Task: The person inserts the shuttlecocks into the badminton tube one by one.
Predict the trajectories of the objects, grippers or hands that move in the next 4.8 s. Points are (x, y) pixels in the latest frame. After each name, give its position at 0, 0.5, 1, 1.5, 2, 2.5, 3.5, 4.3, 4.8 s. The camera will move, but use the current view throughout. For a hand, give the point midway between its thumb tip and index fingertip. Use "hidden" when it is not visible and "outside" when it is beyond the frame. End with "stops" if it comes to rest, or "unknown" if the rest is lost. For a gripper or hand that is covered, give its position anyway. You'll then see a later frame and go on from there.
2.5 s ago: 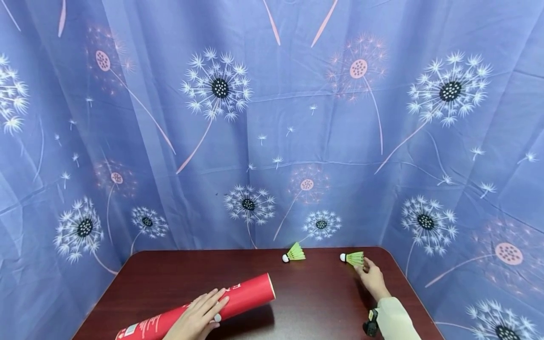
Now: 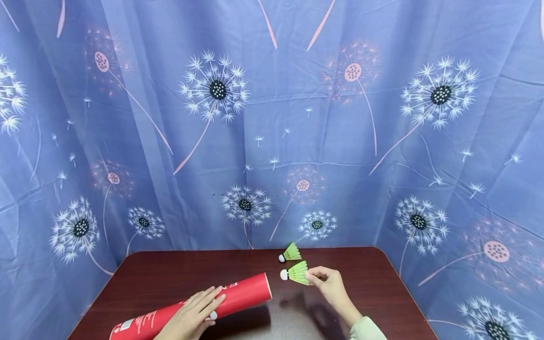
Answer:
green shuttlecock: (297, 274) (280, 281) (276, 283) (274, 284) (273, 286) (272, 286) hidden hidden hidden
right hand: (309, 276) (290, 283) (283, 287) (281, 288) (278, 289) (274, 292) (282, 283) (303, 256) (299, 259)

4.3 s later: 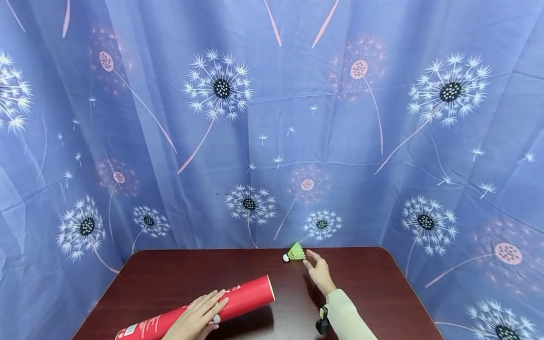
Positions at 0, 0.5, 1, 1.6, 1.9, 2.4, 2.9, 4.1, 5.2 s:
green shuttlecock: (295, 253) (295, 253) (293, 260) (292, 263) (293, 262) (293, 261) (289, 265) (276, 279) (274, 281)
right hand: (308, 256) (303, 258) (301, 268) (301, 266) (303, 265) (305, 265) (302, 269) (284, 283) (277, 285)

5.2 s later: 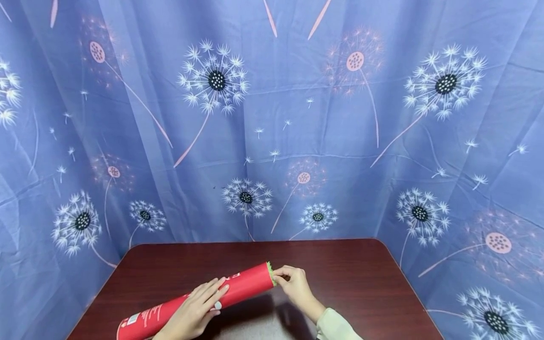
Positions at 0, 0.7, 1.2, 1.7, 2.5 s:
red badminton tube: (196, 303) (195, 304) (193, 306) (194, 304) (185, 288)
left hand: (226, 300) (226, 301) (224, 302) (224, 299) (216, 280)
right hand: (274, 277) (275, 285) (272, 287) (277, 285) (315, 284)

